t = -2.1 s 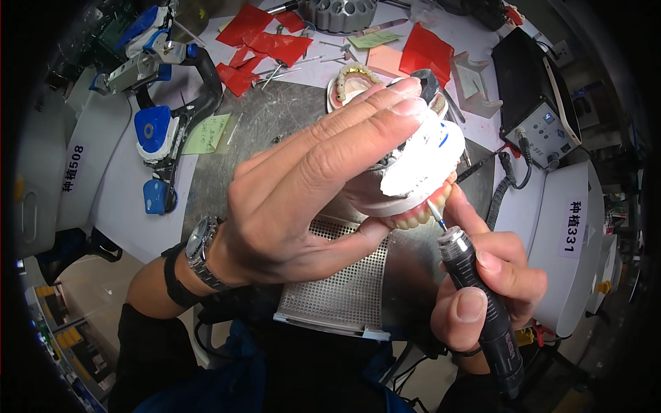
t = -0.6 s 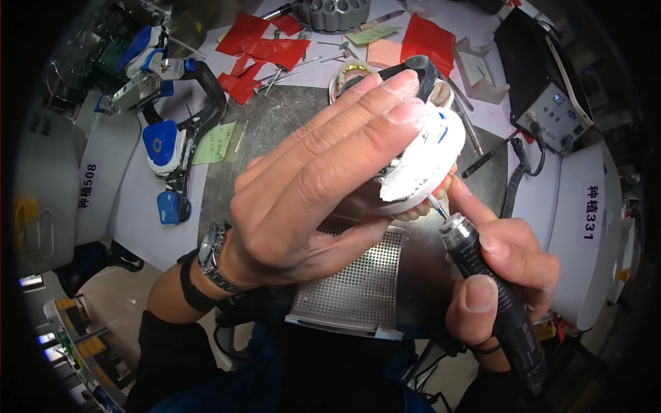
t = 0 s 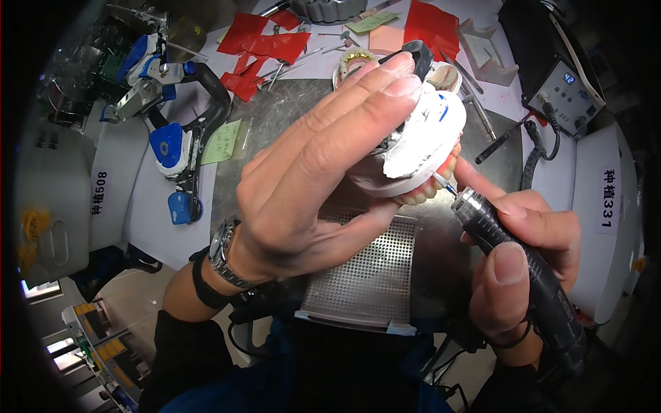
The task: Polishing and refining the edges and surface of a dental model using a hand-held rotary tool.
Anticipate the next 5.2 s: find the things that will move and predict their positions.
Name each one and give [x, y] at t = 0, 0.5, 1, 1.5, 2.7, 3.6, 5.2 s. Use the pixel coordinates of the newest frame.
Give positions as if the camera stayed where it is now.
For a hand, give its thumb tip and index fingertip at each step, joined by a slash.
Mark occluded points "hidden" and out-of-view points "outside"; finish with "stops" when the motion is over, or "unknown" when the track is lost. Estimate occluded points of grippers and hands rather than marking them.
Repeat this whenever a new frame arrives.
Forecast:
black rotary handpiece: [522, 268] [524, 270] [531, 260] [533, 259] [530, 251] [529, 250] [536, 259]
left hand: [387, 174]/[399, 76] [384, 176]/[393, 78] [381, 177]/[393, 79] [384, 174]/[394, 78] [385, 170]/[396, 75] [371, 173]/[396, 77] [377, 179]/[385, 71]
right hand: [504, 257]/[509, 200] [506, 260]/[509, 202] [514, 250]/[509, 191] [519, 245]/[511, 191] [515, 241]/[508, 188] [515, 245]/[507, 191] [535, 246]/[517, 198]

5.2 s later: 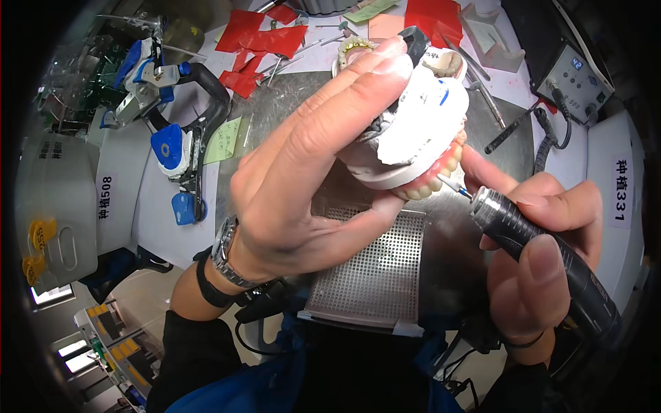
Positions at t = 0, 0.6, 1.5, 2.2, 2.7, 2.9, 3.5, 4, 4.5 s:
black rotary handpiece: [547, 258] [544, 264] [535, 263] [543, 242] [543, 242] [543, 242] [543, 242] [542, 248] [540, 254]
left hand: [379, 173]/[377, 57] [384, 180]/[375, 63] [378, 179]/[378, 65] [391, 169]/[398, 70] unknown
right hand: [546, 245]/[527, 190] [534, 259]/[530, 200] [509, 252]/[513, 195] [523, 229]/[516, 188] [521, 228]/[515, 185] [522, 227]/[516, 184] [525, 225]/[515, 186] [520, 234]/[516, 188] [515, 242]/[513, 191]

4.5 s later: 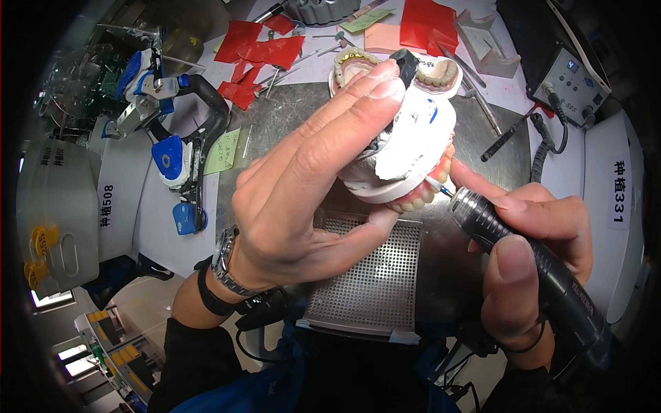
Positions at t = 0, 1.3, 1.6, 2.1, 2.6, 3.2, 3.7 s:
black rotary handpiece: [535, 264] [533, 270] [536, 272] [534, 281] [535, 283] [527, 288] [527, 289]
right hand: [509, 254]/[509, 201] [509, 261]/[513, 205] [511, 258]/[514, 205] [506, 276]/[514, 212] [505, 275]/[519, 215] [500, 281]/[514, 221] [502, 283]/[516, 223]

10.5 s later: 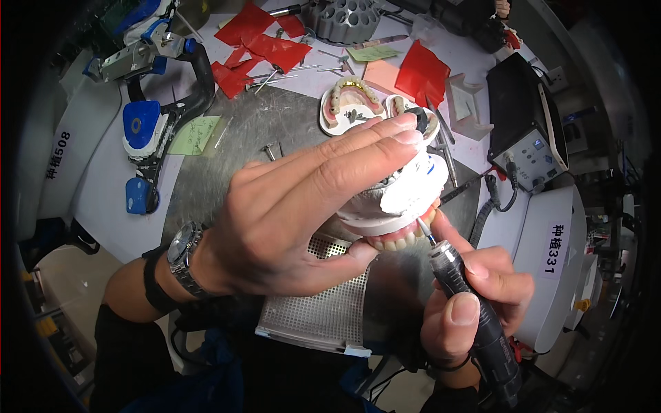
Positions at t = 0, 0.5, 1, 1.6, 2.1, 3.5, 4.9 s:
left hand: [363, 221]/[404, 135] [361, 228]/[402, 139] [360, 228]/[402, 134] [359, 226]/[402, 135] [357, 223]/[403, 138] [359, 225]/[420, 159] [362, 221]/[402, 128]
right hand: [462, 309]/[475, 264] [456, 313]/[472, 269] [455, 314]/[469, 268] [456, 312]/[470, 270] [459, 310]/[475, 266] [438, 297]/[469, 266] [459, 315]/[471, 269]

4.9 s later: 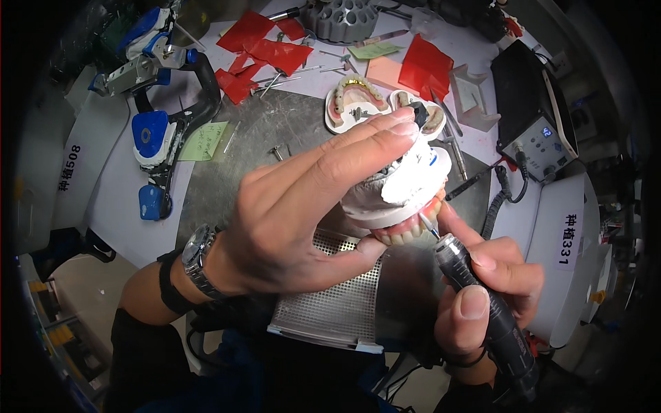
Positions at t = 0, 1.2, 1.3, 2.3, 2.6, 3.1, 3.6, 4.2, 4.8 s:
white plaster dental model with denture: [398, 184] [388, 187] [388, 186] [390, 173] [392, 157] [395, 170] [413, 193] [433, 232] [407, 200]
black rotary handpiece: [489, 310] [459, 286] [462, 287] [498, 280] [487, 267] [478, 273] [461, 279] [509, 282] [497, 286]
left hand: [370, 216]/[399, 121] [345, 190]/[408, 136] unknown
right hand: [466, 306]/[479, 260] [452, 283]/[467, 239] [453, 282]/[468, 239] [509, 286]/[510, 204] [446, 221]/[485, 190] [403, 250]/[477, 213] [377, 254]/[464, 209] [468, 272]/[460, 188] [450, 228]/[454, 187]

